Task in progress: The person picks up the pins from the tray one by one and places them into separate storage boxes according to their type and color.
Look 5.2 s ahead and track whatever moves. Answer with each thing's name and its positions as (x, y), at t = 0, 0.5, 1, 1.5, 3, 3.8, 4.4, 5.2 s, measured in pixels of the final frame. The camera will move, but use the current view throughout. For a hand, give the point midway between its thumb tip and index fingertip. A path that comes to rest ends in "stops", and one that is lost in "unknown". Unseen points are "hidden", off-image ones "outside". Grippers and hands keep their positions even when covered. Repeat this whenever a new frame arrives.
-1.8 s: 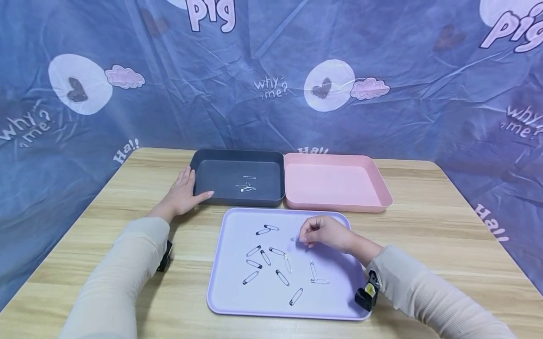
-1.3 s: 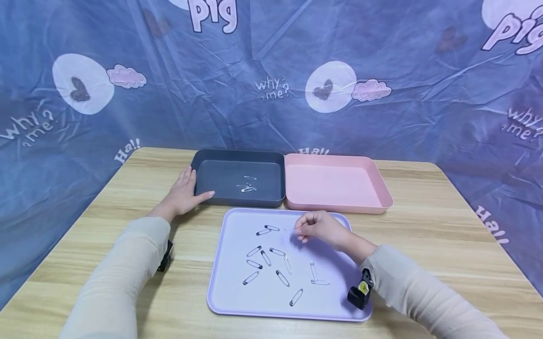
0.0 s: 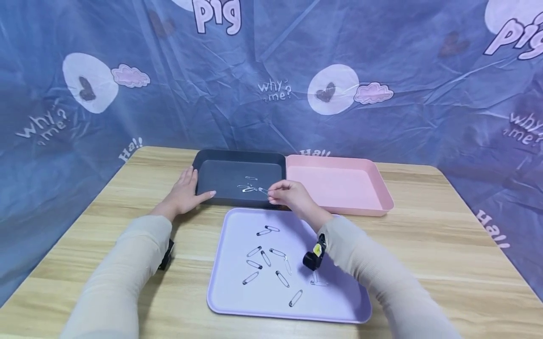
silver safety pin: (264, 191) (253, 182) (252, 181) (247, 183) hidden hidden hidden hidden
right hand: (273, 193) (262, 182) (260, 178) (255, 178) (256, 181) (265, 193) (279, 216) (305, 245)

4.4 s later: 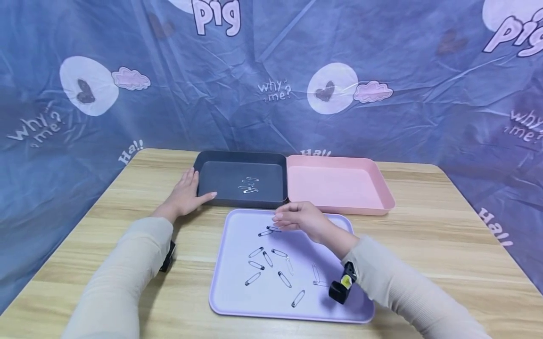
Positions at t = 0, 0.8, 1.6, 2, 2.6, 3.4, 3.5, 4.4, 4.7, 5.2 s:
silver safety pin: (322, 283) (322, 283) (322, 283) (322, 283) (320, 284) (308, 269) (305, 264) (282, 212) (274, 200) (266, 185)
right hand: (280, 216) (306, 245) (328, 270) (330, 281) (332, 289) (320, 275) (317, 270) (294, 215) (284, 202) (275, 187)

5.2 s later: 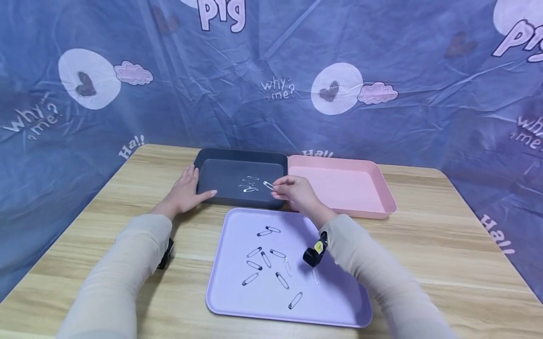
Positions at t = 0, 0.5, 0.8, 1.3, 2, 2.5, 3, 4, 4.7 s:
silver safety pin: (269, 186) (262, 179) (260, 179) (257, 181) (257, 183) stops
right hand: (278, 187) (272, 182) (270, 179) (267, 178) (268, 176) (272, 176) (277, 185) (291, 216) (305, 245)

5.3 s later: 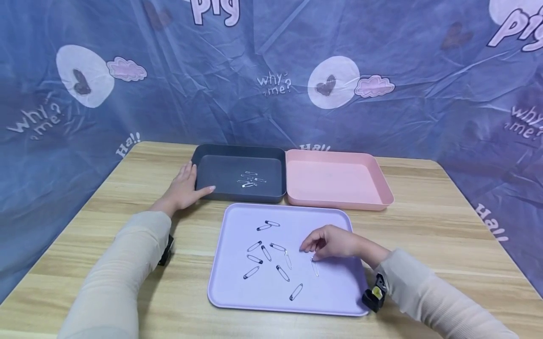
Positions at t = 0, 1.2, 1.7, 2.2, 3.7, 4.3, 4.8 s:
silver safety pin: (315, 267) (309, 266) (300, 246) (287, 221) (258, 172) (249, 177) (246, 178)
right hand: (313, 259) (322, 266) (312, 249) (298, 226) (265, 175) (255, 180) (253, 179)

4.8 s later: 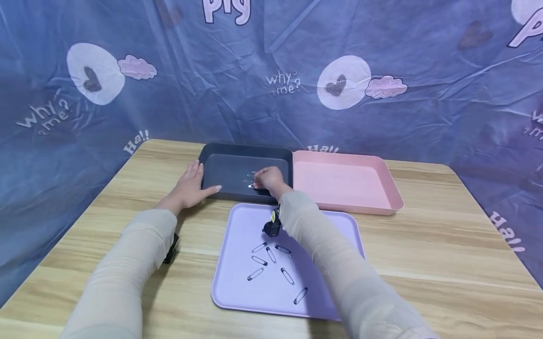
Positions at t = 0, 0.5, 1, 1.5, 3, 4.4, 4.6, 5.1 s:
right hand: (260, 177) (263, 177) (269, 180) (276, 187) (288, 241) (299, 266) (300, 268) (303, 269)

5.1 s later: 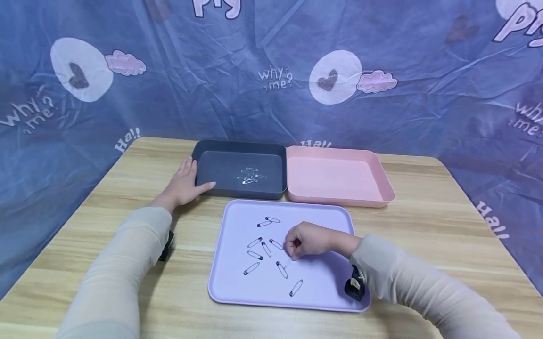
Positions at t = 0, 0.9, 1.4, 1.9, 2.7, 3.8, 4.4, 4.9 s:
silver safety pin: (288, 262) (283, 228) (278, 199) (268, 174) (258, 166) (254, 173) stops
right hand: (299, 261) (293, 232) (287, 205) (277, 180) (264, 171) (263, 175) (266, 169) (283, 169)

